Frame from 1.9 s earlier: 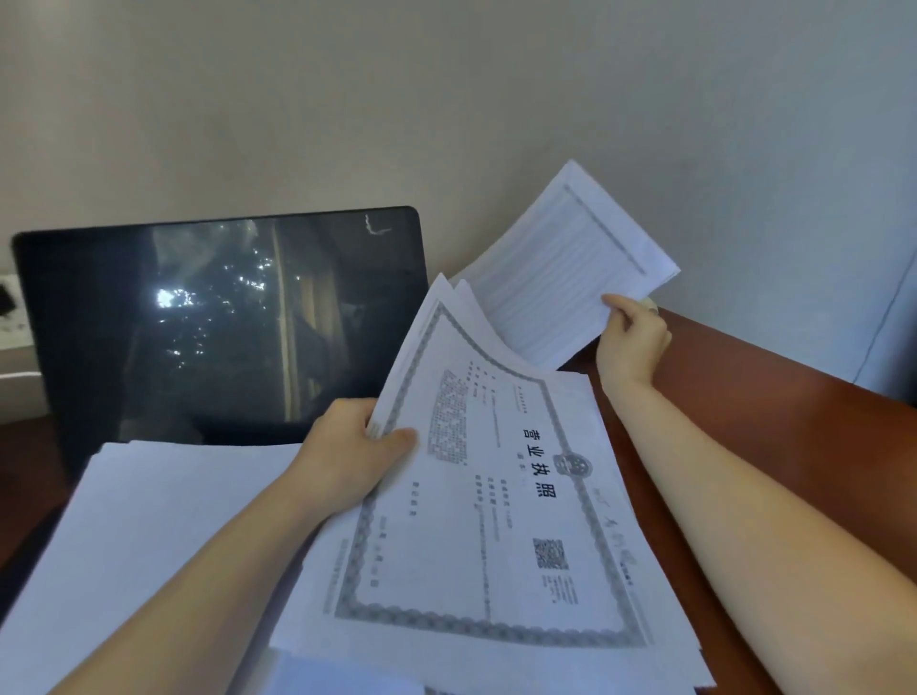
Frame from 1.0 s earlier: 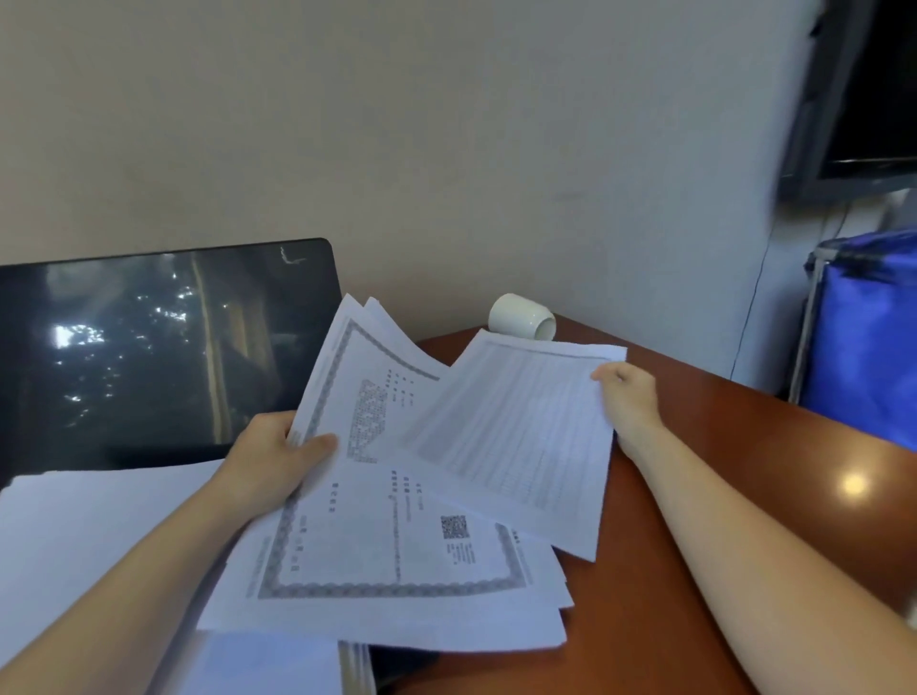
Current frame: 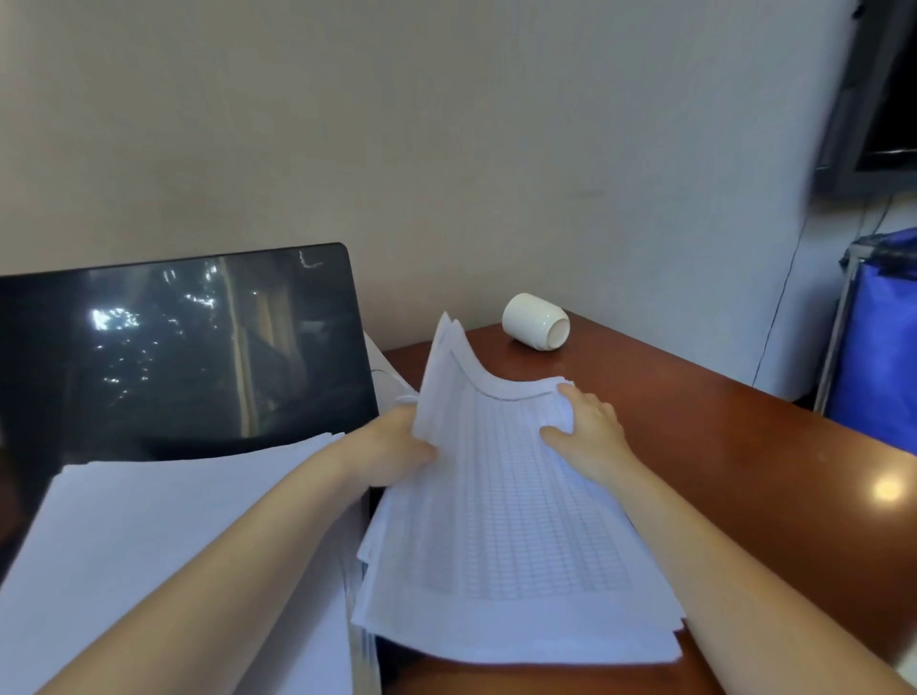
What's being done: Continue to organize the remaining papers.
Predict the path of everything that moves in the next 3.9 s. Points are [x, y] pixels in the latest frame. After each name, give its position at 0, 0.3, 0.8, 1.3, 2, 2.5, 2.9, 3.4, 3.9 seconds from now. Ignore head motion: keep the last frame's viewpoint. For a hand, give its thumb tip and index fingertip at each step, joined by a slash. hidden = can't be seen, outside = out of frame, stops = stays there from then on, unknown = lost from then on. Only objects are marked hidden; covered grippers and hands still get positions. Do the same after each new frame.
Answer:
stack of printed documents: [509, 516] [509, 504] [390, 417] [310, 328] [266, 325] [257, 327] [240, 334] [259, 341] [265, 346]
left hand: [439, 445]/[457, 423] [460, 433]/[460, 413] [325, 369]/[334, 357] [250, 273]/[258, 253] [200, 269]/[214, 240] [183, 275]/[199, 251] [167, 289]/[176, 260] [186, 293]/[187, 260] [198, 294]/[202, 260]
right hand: [543, 423]/[556, 379] [543, 423]/[565, 383] [492, 378]/[488, 368] [432, 364]/[438, 363] [386, 362]/[393, 369] unknown

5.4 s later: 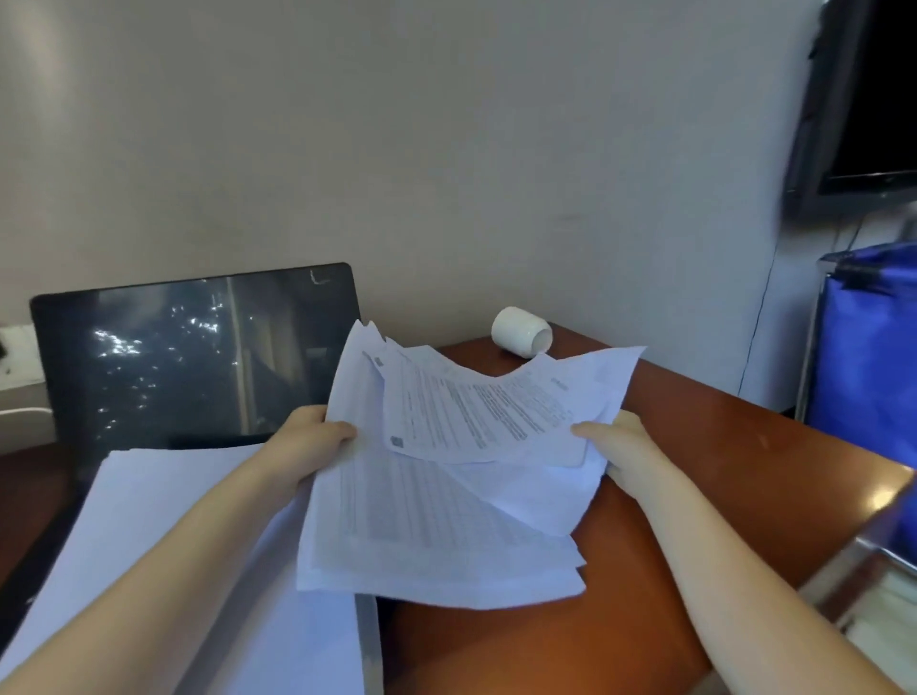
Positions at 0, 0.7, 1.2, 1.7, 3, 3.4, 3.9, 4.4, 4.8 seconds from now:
stack of printed documents: [423, 509] [472, 522] [463, 501] [441, 529] [482, 513] [482, 511] stops
text form with QR code: [480, 408] [499, 409] [511, 369] [454, 506] [477, 500] stops
text form sheets with QR code: hidden hidden [572, 434] [572, 434] [556, 403] [548, 399] [548, 390] [548, 389] [571, 369]
blank white sheet: [545, 494] [567, 474] [612, 480] stops
left hand: [352, 432]/[364, 434] [392, 424]/[381, 418] [391, 404]/[398, 395] [397, 395]/[406, 418] [414, 432]/[405, 427] stops
right hand: [571, 435]/[568, 413] [574, 417]/[622, 411] [607, 383]/[598, 373] [537, 409]/[528, 415] [610, 416]/[632, 389] [595, 427]/[649, 365] [595, 409]/[660, 377] [575, 411]/[569, 394] [648, 384]/[636, 375]

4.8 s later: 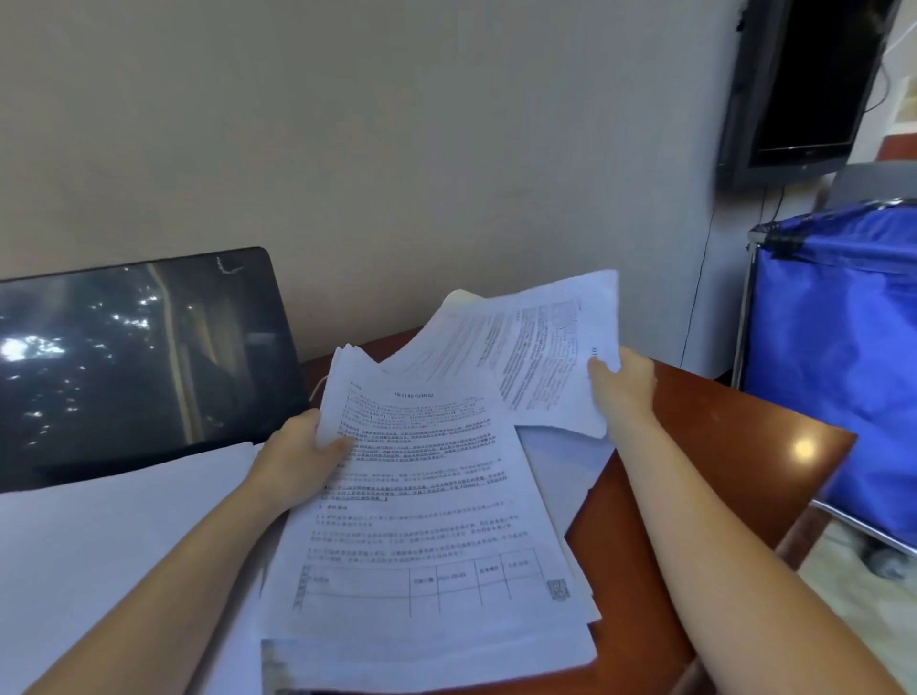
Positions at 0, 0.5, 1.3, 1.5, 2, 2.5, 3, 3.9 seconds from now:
stack of printed documents: [427, 513] [413, 514] [377, 545] [355, 540] [434, 525] [433, 517] [413, 499] [422, 510]
text form with QR code: [423, 502] [406, 502] [358, 486] [334, 504] hidden hidden hidden hidden
text form sheets with QR code: [523, 351] [493, 322] [527, 467] [496, 503] [436, 510] [433, 501] [413, 484] hidden
blank white sheet: [566, 470] [566, 470] [566, 470] [566, 470] [566, 470] [565, 431] [599, 346] [409, 468]
left hand: [353, 432]/[351, 430] [352, 433]/[357, 436] [342, 421]/[351, 447] [342, 409]/[344, 447] [356, 434]/[345, 435] [356, 435]/[347, 437] [330, 417]/[325, 422] [333, 415]/[315, 415]
right hand: [601, 362]/[589, 354] [595, 354]/[594, 346] [556, 348]/[570, 357] [475, 355]/[483, 370] [505, 385]/[520, 366] [578, 401]/[580, 396] [630, 349]/[629, 338] [457, 384]/[476, 382]

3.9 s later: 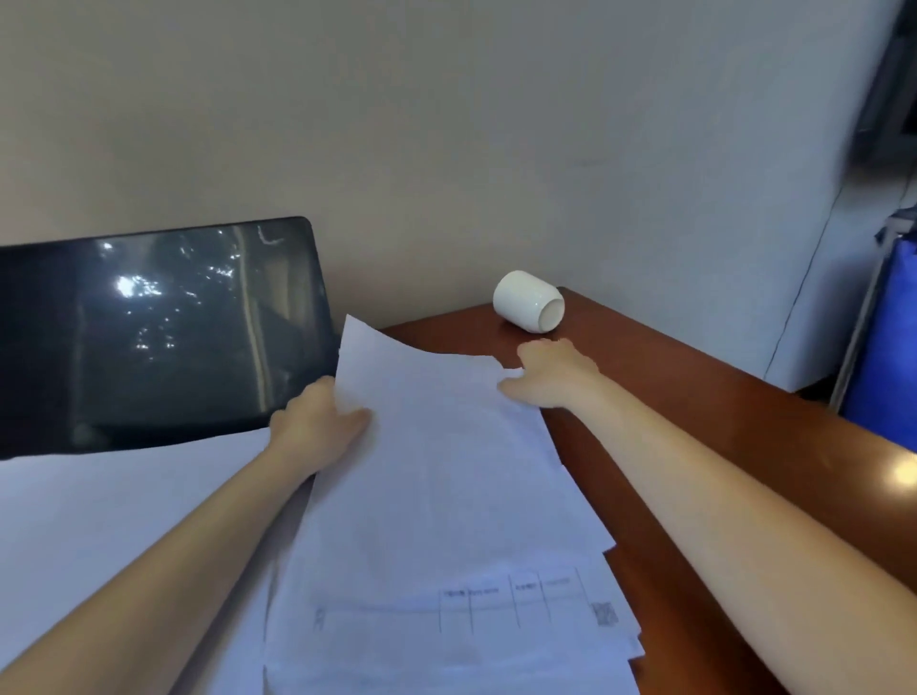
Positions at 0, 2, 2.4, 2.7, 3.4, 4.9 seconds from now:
stack of printed documents: [451, 516] [427, 479] [445, 489] [450, 493] [465, 508] [490, 597]
blank white sheet: [437, 480] [428, 484] [445, 490] [449, 488] [462, 465] hidden
sheets with dense spreadsheet: hidden hidden [350, 300] [386, 261] [473, 277] [498, 466]
left hand: [366, 403]/[349, 401] [407, 400]/[401, 359] [403, 401]/[395, 360] [403, 401]/[393, 364] [385, 409]/[357, 381] [419, 402]/[419, 396]
right hand: [502, 382]/[523, 382] [295, 343]/[301, 350] [390, 304]/[387, 303] [452, 265]/[446, 271] [565, 317]/[562, 304] [629, 416]/[654, 359]

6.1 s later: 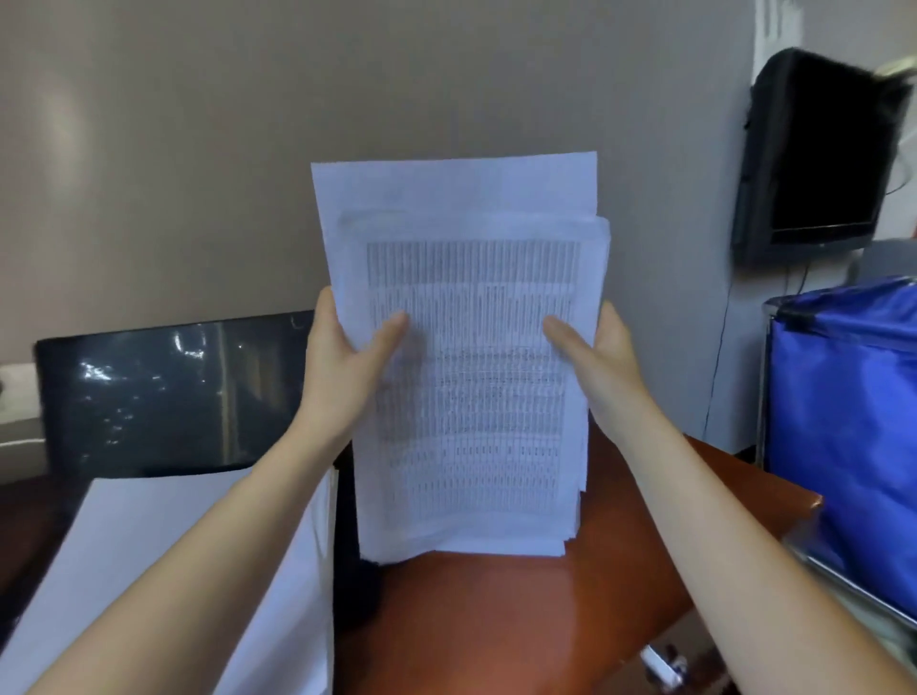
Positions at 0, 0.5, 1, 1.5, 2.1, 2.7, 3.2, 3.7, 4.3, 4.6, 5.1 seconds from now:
stack of printed documents: [466, 373] [469, 393] [473, 398] [474, 409] [472, 412] [477, 423] [246, 508] [188, 616] [196, 633] [189, 653] [179, 667]
thick stack of white paper: [158, 559] [158, 559] [158, 559] [158, 559] [158, 559] [158, 559] [158, 559] [158, 559] [158, 559] [158, 559] outside
left hand: [408, 308]/[374, 270] [419, 272]/[404, 245] [381, 197]/[382, 241] [368, 239]/[371, 255] [419, 357]/[400, 340] [418, 399]/[420, 399] [156, 464]/[140, 493] [74, 607]/[72, 580] [95, 626]/[90, 633] outside outside
right hand: [543, 315]/[554, 291] [524, 285]/[532, 266] [572, 184]/[593, 242] [563, 231]/[566, 257] [526, 360]/[527, 348] [521, 401]/[512, 397] [329, 458]/[313, 450] [286, 543]/[284, 498] [277, 561]/[263, 509] [294, 565]/[318, 530] [288, 587]/[310, 536]

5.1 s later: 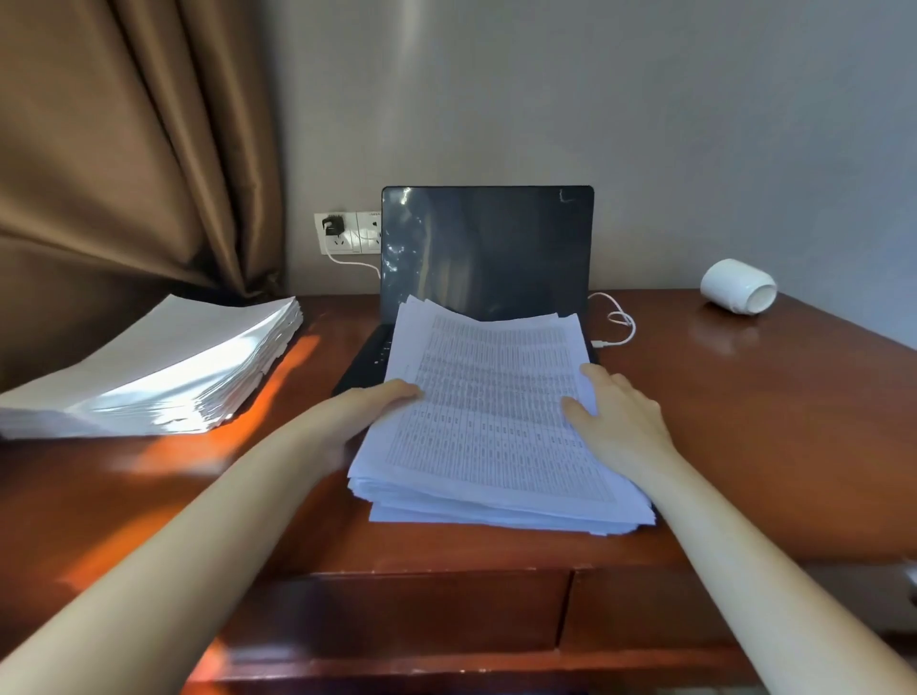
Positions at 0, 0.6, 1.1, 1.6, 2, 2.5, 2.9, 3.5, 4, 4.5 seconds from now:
stack of printed documents: [494, 408] [498, 413] [503, 411] [583, 340] [768, 255] [821, 285] [865, 287] [868, 298] [776, 300] [454, 298]
thick stack of white paper: [494, 509] [499, 508] [506, 431] [602, 340] [837, 224] outside outside outside [851, 270] [440, 277]
left hand: [425, 394]/[426, 411] [436, 392]/[432, 408] [444, 397]/[417, 365] [499, 333]/[483, 269] [662, 265]/[655, 219] [801, 114]/[772, 91] [830, 137]/[790, 107] [798, 259]/[773, 235] [702, 204]/[695, 215] [390, 238]/[387, 270]
right hand: [564, 389]/[577, 363] [566, 388]/[578, 354] [568, 394]/[583, 363] [665, 290]/[673, 265] [892, 211]/outside outside outside outside [885, 225]/[875, 220] [526, 241]/[524, 231]

